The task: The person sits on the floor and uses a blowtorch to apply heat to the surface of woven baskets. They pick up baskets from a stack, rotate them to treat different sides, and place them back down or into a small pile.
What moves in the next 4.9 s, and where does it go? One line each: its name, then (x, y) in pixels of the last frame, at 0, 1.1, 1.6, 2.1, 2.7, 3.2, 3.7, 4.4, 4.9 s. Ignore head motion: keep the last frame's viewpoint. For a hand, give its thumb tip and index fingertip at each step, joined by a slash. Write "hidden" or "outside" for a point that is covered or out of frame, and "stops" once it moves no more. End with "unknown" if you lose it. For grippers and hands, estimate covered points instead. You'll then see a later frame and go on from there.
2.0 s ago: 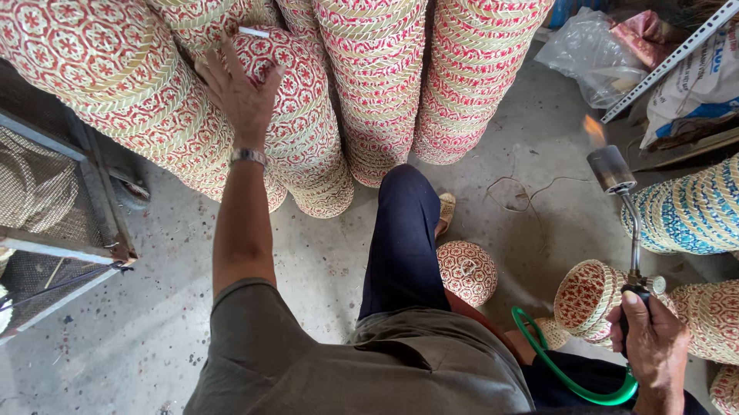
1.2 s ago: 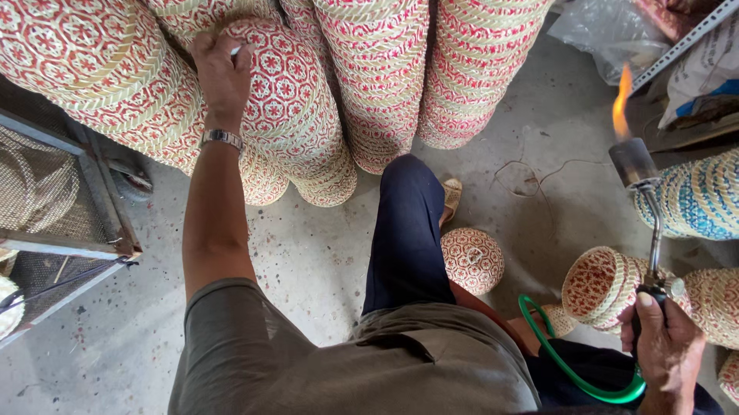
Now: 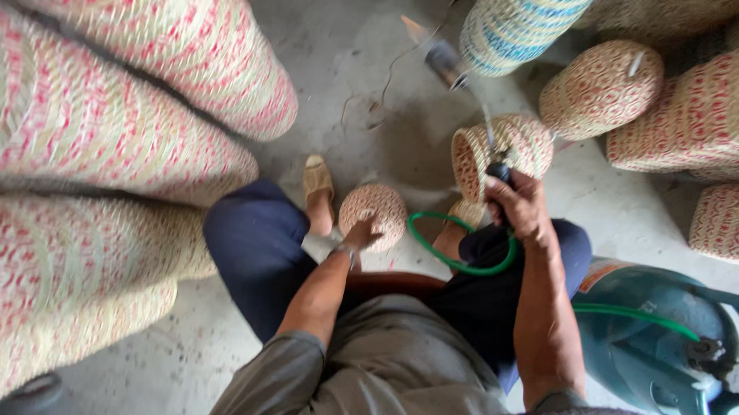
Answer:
gas blowtorch with green hose: (491, 141) (471, 146) (477, 184) (474, 260) hidden hidden hidden (389, 263) (385, 307)
red-patterned woven basket with white loop: (373, 216) (380, 225) (335, 133) (295, 135) (394, 172) (439, 194) (419, 253) (340, 161) (314, 174)
left hand: (389, 233)/(381, 203) (371, 210)/(366, 212) (280, 140)/(280, 142) (209, 156)/(200, 141) (313, 196)/(323, 198) (359, 217)/(369, 211) (329, 310)/(338, 246) (289, 243)/(286, 211) (269, 237)/(244, 201)
right hand: (487, 178)/(487, 190) (470, 188)/(474, 199) (489, 228)/(486, 248) (502, 316)/(504, 333) (493, 215)/(487, 218) (478, 224)/(481, 209) (470, 228)/(473, 229) (408, 309)/(428, 306) (414, 354)/(435, 344)

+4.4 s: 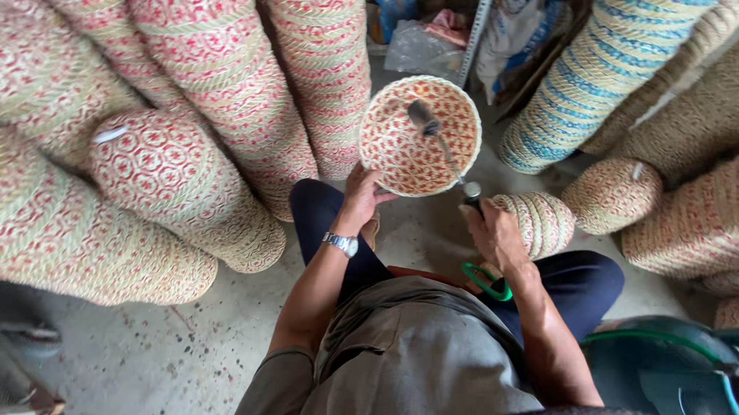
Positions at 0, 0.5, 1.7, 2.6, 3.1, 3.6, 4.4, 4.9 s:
gas blowtorch with green hose: (455, 173) (456, 179) (492, 175) (518, 141) (465, 182) (453, 199) (480, 203) (479, 198)
red-patterned woven basket with white loop: (419, 136) (398, 147) (396, 135) (453, 198) (421, 152) (391, 123) (375, 122) (389, 135)
left hand: (379, 171)/(379, 155) (361, 171)/(355, 140) (366, 171)/(357, 155) (408, 194)/(412, 175) (383, 176)/(383, 164) (367, 164)/(345, 148) (363, 165)/(339, 146) (372, 173)/(358, 158)
right hand: (463, 209)/(476, 215) (472, 214)/(484, 221) (499, 213)/(505, 227) (504, 189)/(524, 193) (474, 218)/(486, 213) (466, 230)/(479, 226) (497, 241)/(503, 235) (489, 231)/(501, 228)

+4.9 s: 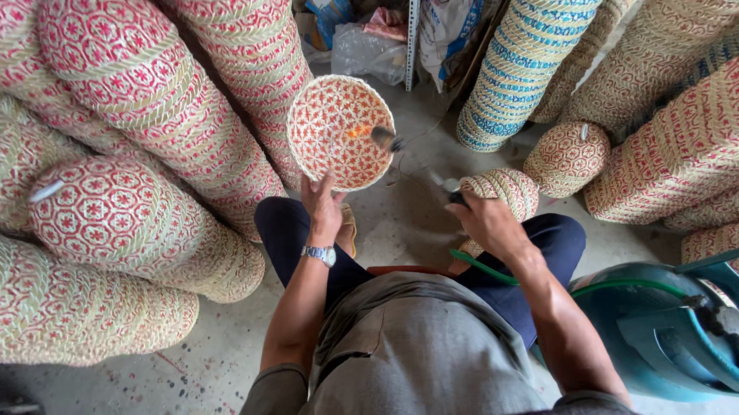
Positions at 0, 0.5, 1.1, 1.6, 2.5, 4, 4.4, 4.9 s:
gas blowtorch with green hose: (436, 179) (468, 149) (463, 122) (486, 146) (479, 160) (455, 175) (429, 180) (462, 172)
red-patterned woven basket with white loop: (341, 134) (367, 155) (400, 160) (364, 165) (328, 141) (328, 137) (339, 144) (325, 127)
left hand: (331, 174)/(315, 162) (326, 170)/(329, 164) (376, 188)/(345, 150) (336, 178)/(338, 170) (265, 158)/(279, 141) (285, 153)/(294, 142) (310, 160)/(315, 146) (277, 151)/(290, 136)
right hand: (452, 209)/(464, 204) (479, 183)/(484, 190) (448, 159)/(457, 168) (505, 173)/(507, 196) (511, 190)/(516, 215) (481, 198)/(500, 219) (457, 206)/(470, 207) (491, 198)/(502, 223)

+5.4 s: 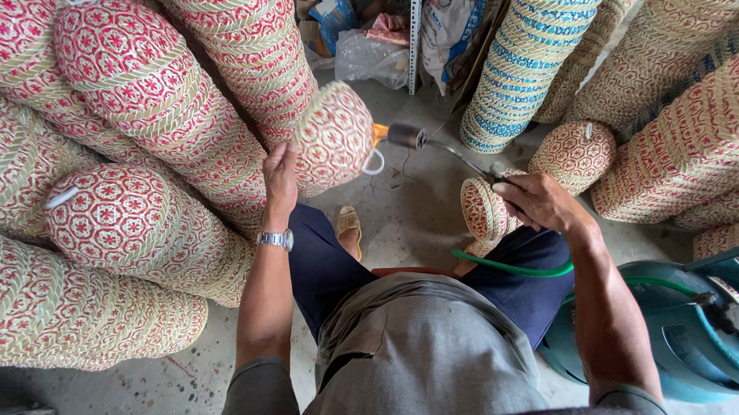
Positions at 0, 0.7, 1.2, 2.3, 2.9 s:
gas blowtorch with green hose: (468, 163) (451, 158) (456, 154) (452, 130) (403, 169)
red-patterned woven basket with white loop: (334, 136) (337, 134) (329, 135) (398, 178) (363, 146)
left hand: (292, 147)/(304, 156) (317, 150)/(326, 144) (347, 189)/(353, 179) (349, 193)/(355, 189) (338, 187)/(324, 170)
right hand: (497, 188)/(508, 208) (483, 188)/(494, 209) (476, 186)/(487, 196) (466, 172)/(482, 174) (418, 199)/(434, 196)

